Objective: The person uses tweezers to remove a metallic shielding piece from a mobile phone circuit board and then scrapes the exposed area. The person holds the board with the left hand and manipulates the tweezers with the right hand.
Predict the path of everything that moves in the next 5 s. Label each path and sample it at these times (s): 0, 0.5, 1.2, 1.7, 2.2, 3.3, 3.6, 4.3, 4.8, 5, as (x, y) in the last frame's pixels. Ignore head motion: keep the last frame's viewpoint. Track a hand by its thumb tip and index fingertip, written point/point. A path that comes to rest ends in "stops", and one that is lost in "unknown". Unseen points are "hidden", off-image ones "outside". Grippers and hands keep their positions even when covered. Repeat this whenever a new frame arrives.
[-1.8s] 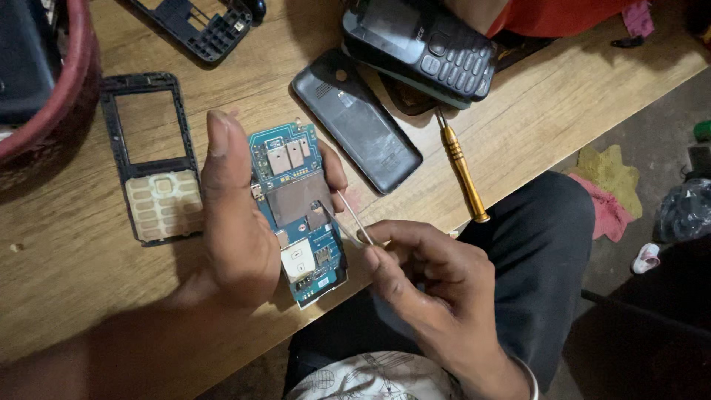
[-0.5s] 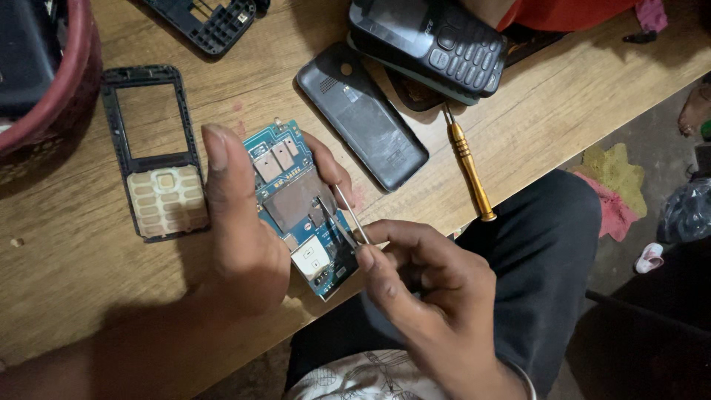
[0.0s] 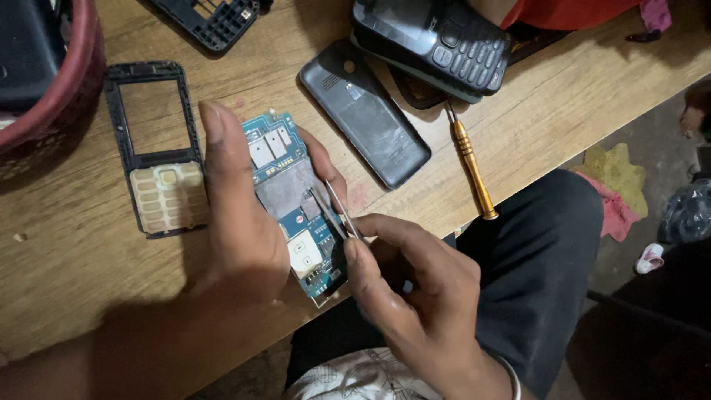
blue phone circuit board with metal shield: (292, 204) (293, 201) (300, 207) (304, 208) (301, 204) (304, 209) (318, 210) (314, 210) (318, 198) (320, 198)
metal tweezers: (352, 232) (353, 228) (361, 231) (360, 234) (357, 230) (357, 228) (371, 224) (357, 220) (366, 208) (366, 209)
left hand: (190, 146)/(212, 159) (199, 150)/(206, 147) (156, 150)/(232, 166) (192, 156)/(221, 175) (206, 141)/(175, 146) (230, 97)/(320, 187) (263, 115)/(338, 176) (265, 101)/(344, 186) (252, 80)/(355, 158) (257, 99)/(349, 174)
right hand: (354, 251)/(359, 225) (353, 246)/(360, 219) (366, 249)/(368, 230) (360, 252)/(367, 231) (360, 245)/(366, 223) (370, 238)/(363, 221) (382, 231)/(370, 225) (369, 233)/(359, 233) (379, 220)/(370, 222) (377, 221)/(370, 225)

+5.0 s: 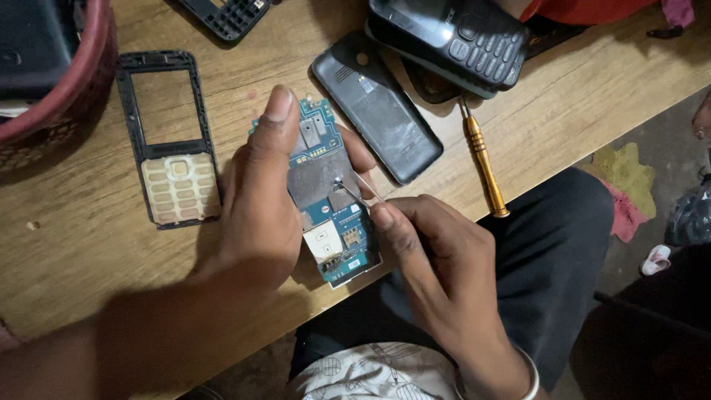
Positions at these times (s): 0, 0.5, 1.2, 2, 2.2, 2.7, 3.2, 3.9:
blue phone circuit board with metal shield: (325, 191) (326, 202) (317, 202) (324, 203) (330, 207) (324, 212) (325, 215) (327, 198)
metal tweezers: (371, 203) (369, 210) (361, 208) (364, 207) (369, 210) (357, 211) (357, 215) (374, 220)
left hand: (264, 91)/(354, 168) (298, 171)/(299, 105) (270, 106)/(332, 180) (293, 96)/(341, 155) (313, 106)/(356, 185) (316, 110)/(360, 187) (307, 114)/(361, 173) (294, 94)/(356, 176)
right hand: (382, 215)/(375, 219) (378, 219)/(373, 216) (371, 220)/(362, 221) (377, 212)/(368, 219) (381, 214)/(384, 231) (369, 222)/(379, 254) (366, 229)/(375, 254) (367, 236)/(389, 208)

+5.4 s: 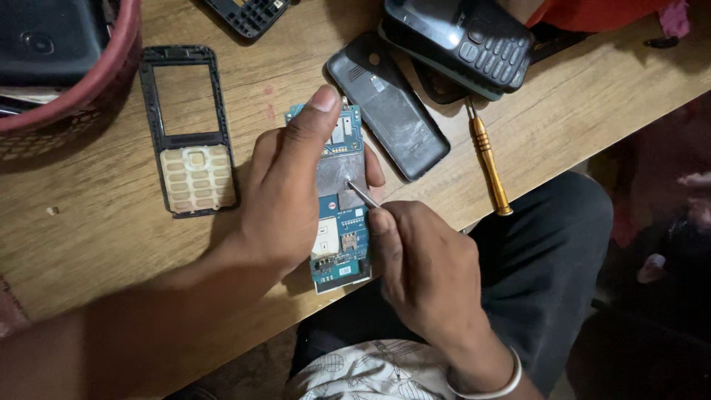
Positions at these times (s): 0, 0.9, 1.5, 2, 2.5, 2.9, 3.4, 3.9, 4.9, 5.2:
blue phone circuit board with metal shield: (336, 197) (335, 194) (329, 187) (327, 196) (326, 197) (331, 198) (335, 200) (336, 203) (337, 218) (339, 229)
metal tweezers: (371, 202) (368, 205) (379, 214) (447, 232) (454, 219) (545, 265) (472, 283) (481, 285) (470, 291) (465, 257)
left hand: (312, 95)/(365, 174) (308, 88)/(374, 156) (292, 87)/(366, 171) (297, 90)/(379, 160) (298, 89)/(379, 147) (303, 94)/(376, 151) (309, 93)/(374, 150) (314, 97)/(376, 157) (328, 116)/(364, 153) (346, 118)/(381, 183)
right hand: (372, 215)/(377, 217) (376, 218)/(374, 219) (370, 211)/(397, 198) (436, 247)/(460, 212) (452, 229)/(457, 188) (472, 214)/(473, 166) (414, 253)/(414, 222) (411, 260)/(421, 235) (395, 264)/(410, 253) (412, 268)/(420, 253)

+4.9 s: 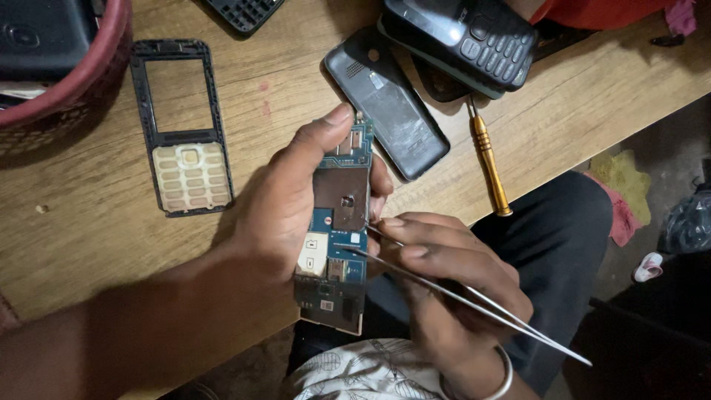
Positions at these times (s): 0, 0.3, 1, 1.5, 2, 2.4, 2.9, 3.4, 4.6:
blue phone circuit board with metal shield: (338, 220) (340, 231) (347, 221) (351, 219) (347, 214) (349, 214) (330, 192) (334, 194) (335, 202)
metal tweezers: (472, 298) (467, 263) (500, 298) (495, 318) (527, 299) (528, 274) (480, 257) (471, 257) (442, 233)
left hand: (331, 115)/(367, 153) (349, 117)/(383, 185) (346, 102)/(390, 142) (338, 109)/(387, 156) (326, 109)/(378, 162) (326, 108)/(380, 173) (273, 86)/(333, 126) (275, 81)/(345, 136) (301, 98)/(338, 131)
right hand: (396, 268)/(411, 258) (413, 272)/(421, 258) (416, 270)/(429, 251) (414, 271)/(424, 251) (476, 275)/(463, 261) (465, 268)/(475, 244) (432, 235)/(442, 228) (432, 237)/(443, 222) (420, 232)/(427, 216)

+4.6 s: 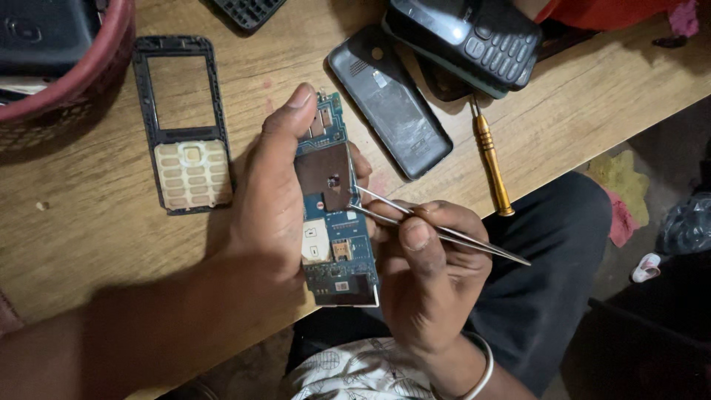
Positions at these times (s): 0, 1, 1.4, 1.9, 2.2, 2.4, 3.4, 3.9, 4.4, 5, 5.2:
blue phone circuit board with metal shield: (331, 200) (338, 204) (341, 209) (347, 229) (346, 196) (347, 193) (345, 230) (352, 236) (355, 239) (366, 219) (364, 221)
metal tweezers: (440, 231) (461, 237) (459, 238) (434, 241) (468, 232) (525, 226) (420, 247) (427, 262) (454, 246) (510, 230) (523, 267)
left hand: (296, 94)/(334, 128) (309, 96)/(376, 149) (311, 109)/(376, 164) (329, 111)/(385, 168) (318, 93)/(387, 145) (332, 78)/(399, 148) (355, 121)/(396, 166) (378, 134)/(388, 173) (392, 207)/(424, 151) (377, 87)/(444, 81) (363, 115)/(424, 109)
right hand: (418, 230)/(425, 214) (420, 228)/(425, 217) (422, 233)/(434, 213) (421, 243)/(428, 230) (452, 237)/(454, 215) (488, 217)/(487, 189) (364, 239)/(399, 253) (372, 242)/(408, 269) (412, 218)/(435, 236) (528, 245)/(512, 169) (485, 236)/(512, 192)

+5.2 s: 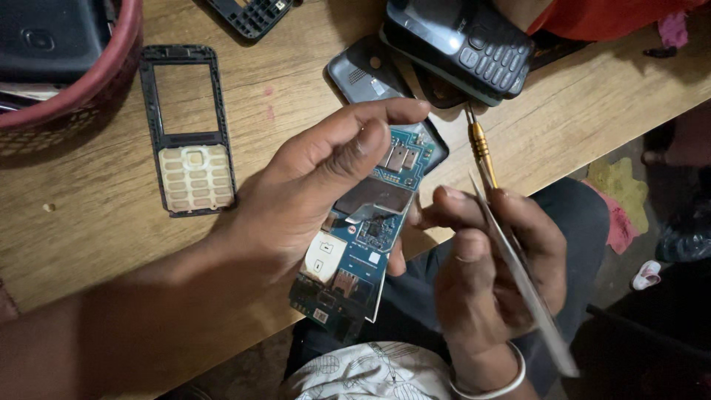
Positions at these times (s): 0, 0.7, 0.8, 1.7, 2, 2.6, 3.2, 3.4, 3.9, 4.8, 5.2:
blue phone circuit board with metal shield: (366, 224) (379, 231) (382, 225) (372, 262) (376, 242) (383, 234) (378, 238) (383, 243) (374, 240) (398, 256) (381, 249)
metal tweezers: (519, 270) (558, 252) (559, 262) (513, 288) (535, 255) (539, 247) (540, 249) (538, 248) (557, 295) (527, 347) (563, 317)
left hand: (365, 124)/(423, 118) (413, 172)/(430, 165) (407, 176)/(428, 158) (381, 172)/(410, 190) (399, 164)/(421, 171) (397, 259)/(415, 189) (402, 249)/(416, 187) (398, 259)/(418, 201) (381, 254)/(418, 176) (398, 277)/(427, 211) (395, 271)/(424, 195)
right hand: (482, 239)/(508, 198) (483, 229)/(512, 225) (476, 226)/(507, 227) (451, 284)/(477, 265) (468, 240)/(486, 234) (495, 255)/(516, 231) (479, 257)/(492, 247) (482, 263)/(493, 253) (479, 286)/(490, 277) (418, 303)/(415, 280) (504, 298)/(521, 289)

